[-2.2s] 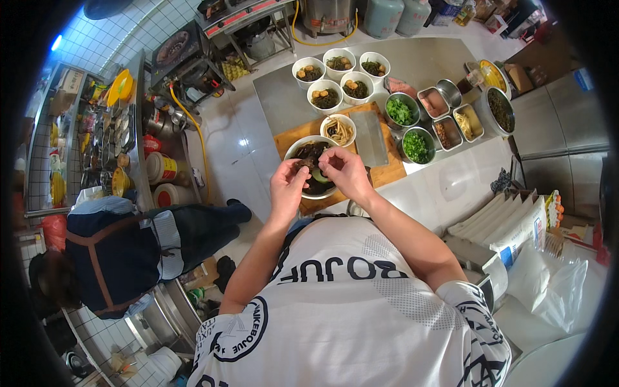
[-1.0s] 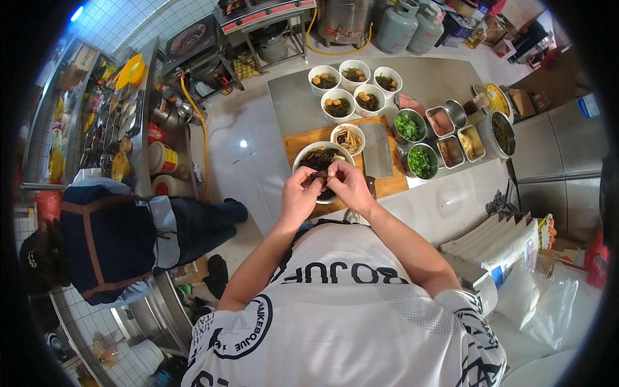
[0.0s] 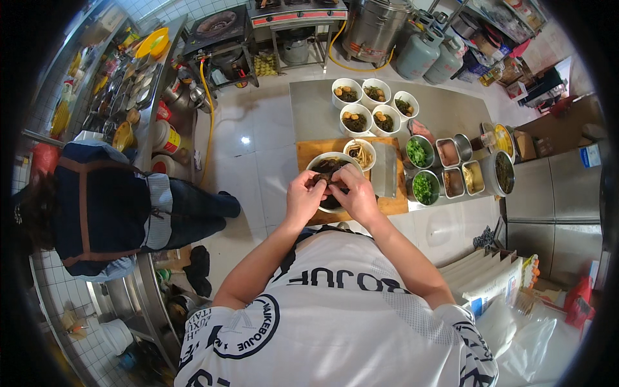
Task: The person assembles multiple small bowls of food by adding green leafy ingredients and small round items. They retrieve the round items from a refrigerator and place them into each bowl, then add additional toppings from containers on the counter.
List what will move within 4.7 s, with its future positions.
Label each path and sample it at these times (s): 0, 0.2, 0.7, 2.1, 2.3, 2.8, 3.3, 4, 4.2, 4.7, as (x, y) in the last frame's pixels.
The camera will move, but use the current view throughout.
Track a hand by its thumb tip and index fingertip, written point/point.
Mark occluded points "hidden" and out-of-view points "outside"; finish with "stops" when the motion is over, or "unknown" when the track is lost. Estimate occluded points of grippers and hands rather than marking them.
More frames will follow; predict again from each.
black wood ear mushroom pieces: (324, 180) (326, 180) (327, 175) (340, 182) (337, 178) (332, 181) (338, 177) (323, 181) (327, 179) (333, 180)
left hand: (323, 180)/(323, 180) (325, 182)/(323, 182) (325, 175)/(320, 177) (338, 191)/(337, 178) (336, 189)/(334, 175) (330, 179)/(328, 176) (326, 193)/(332, 185) (329, 182)/(327, 182) (329, 181)/(329, 184) (333, 187)/(332, 180)
right hand: (332, 189)/(335, 180) (334, 189)/(337, 183) (340, 184)/(344, 181) (351, 192)/(352, 182) (342, 186)/(345, 176) (344, 184)/(346, 177) (350, 176)/(352, 173) (343, 178)/(343, 176) (339, 182)/(341, 178) (341, 183)/(345, 180)

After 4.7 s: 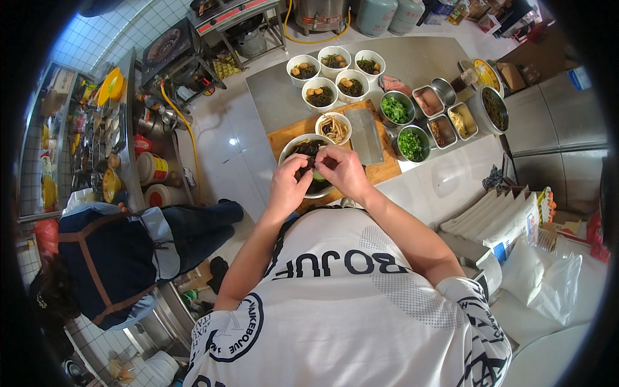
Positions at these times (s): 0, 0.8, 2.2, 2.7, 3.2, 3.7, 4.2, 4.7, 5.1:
black wood ear mushroom pieces: (309, 164) (292, 168) (308, 163) (302, 169) (305, 172) (301, 169) (309, 172) (303, 167) (296, 169)

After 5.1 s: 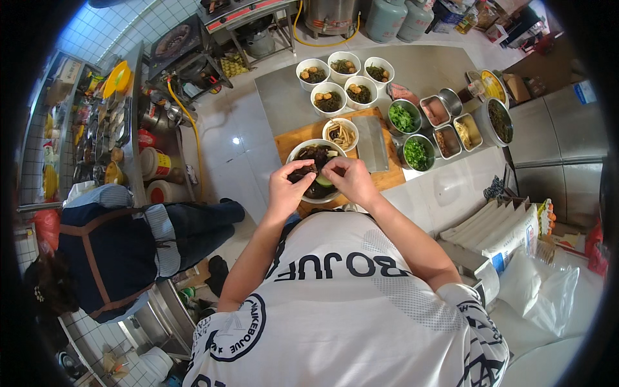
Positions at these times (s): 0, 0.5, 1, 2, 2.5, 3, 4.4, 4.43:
black wood ear mushroom pieces: (303, 173) (308, 176) (307, 173) (294, 169) (313, 167) (321, 167) (325, 164) (327, 164)
left hand: (313, 175)/(311, 164) (318, 179)/(316, 169) (314, 175)/(308, 164) (300, 165)/(301, 165) (315, 168)/(315, 167) (304, 159)/(305, 161) (319, 167)/(320, 163) (320, 168)/(321, 164)
right hand: (325, 173)/(325, 171) (328, 166)/(327, 165) (324, 176)/(320, 164) (337, 161)/(330, 155) (319, 169)/(317, 165) (334, 155)/(333, 153) (321, 167)/(323, 168) (320, 167)/(323, 169)

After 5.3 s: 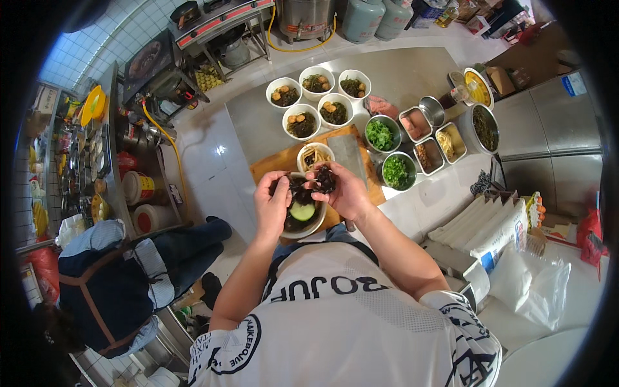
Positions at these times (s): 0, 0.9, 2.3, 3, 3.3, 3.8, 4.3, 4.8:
black wood ear mushroom pieces: (324, 180) (336, 115) stops
black wood ear mushroom pieces: (275, 187) (335, 162) (347, 147) (335, 172) (312, 189) (301, 193) (299, 198) (309, 184)
left hand: (285, 177)/(287, 175) (340, 160)/(338, 153) (335, 158)/(332, 155) (320, 178)/(319, 178) (303, 196)/(302, 196) (291, 196)/(290, 192) (291, 202)/(289, 197) (283, 192)/(281, 190)
right hand: (334, 163)/(317, 166) (343, 155)/(335, 157) (346, 152)/(341, 145) (327, 177)/(326, 173) (309, 192)/(307, 190) (306, 184)/(306, 182) (295, 202)/(294, 198) (314, 171)/(311, 172)

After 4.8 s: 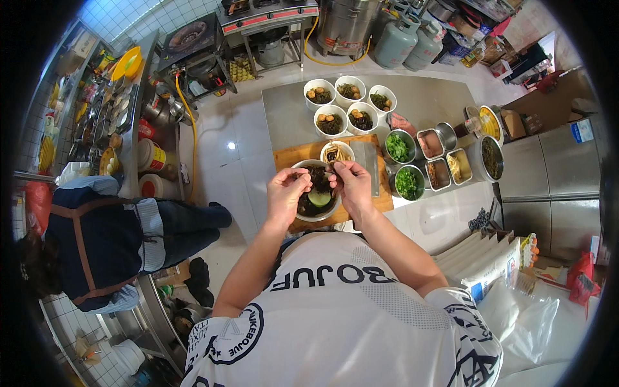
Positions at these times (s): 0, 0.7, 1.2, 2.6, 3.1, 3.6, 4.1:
black wood ear mushroom pieces: (330, 174) (350, 169) (348, 184) (312, 190) (318, 193) (313, 197) (303, 188)
left hand: (306, 175)/(305, 172) (310, 196)/(301, 192) (298, 183)/(296, 184) (312, 195)/(310, 188) (315, 195)/(312, 186) (316, 200)/(315, 193) (295, 184)/(295, 179)
right hand: (337, 162)/(335, 164) (353, 154)/(345, 158) (344, 172)/(346, 173) (323, 188)/(315, 183) (319, 195)/(318, 188) stops

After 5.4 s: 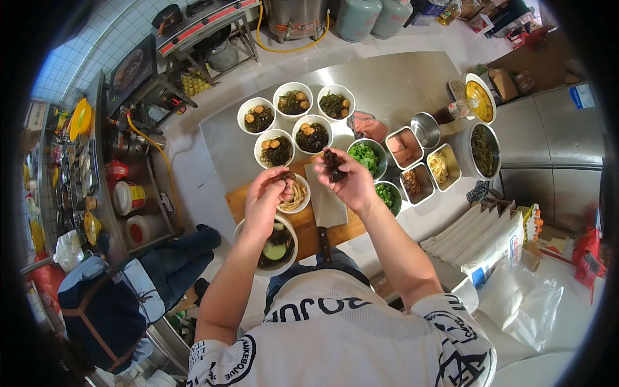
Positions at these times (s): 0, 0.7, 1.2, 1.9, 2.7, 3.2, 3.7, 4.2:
black wood ear mushroom pieces: (334, 165) (333, 107) stops
black wood ear mushroom clump: (284, 181) (309, 195) (260, 233) (231, 251) (262, 242) (259, 252) (268, 254) (248, 239)
left hand: (280, 182)/(286, 170) (307, 202)/(309, 189) (254, 234)/(257, 223) (238, 244)/(238, 248) (265, 250)/(262, 231) (265, 250)/(262, 241) (273, 254)/(272, 247) (246, 242)/(248, 230)
right hand: (341, 165)/(326, 150) (351, 141)/(345, 139) (295, 215)/(291, 216) (273, 241)/(269, 239) (273, 237)/(272, 235) (272, 252)/(272, 245) (279, 252)/(280, 249) (285, 240)/(286, 236)

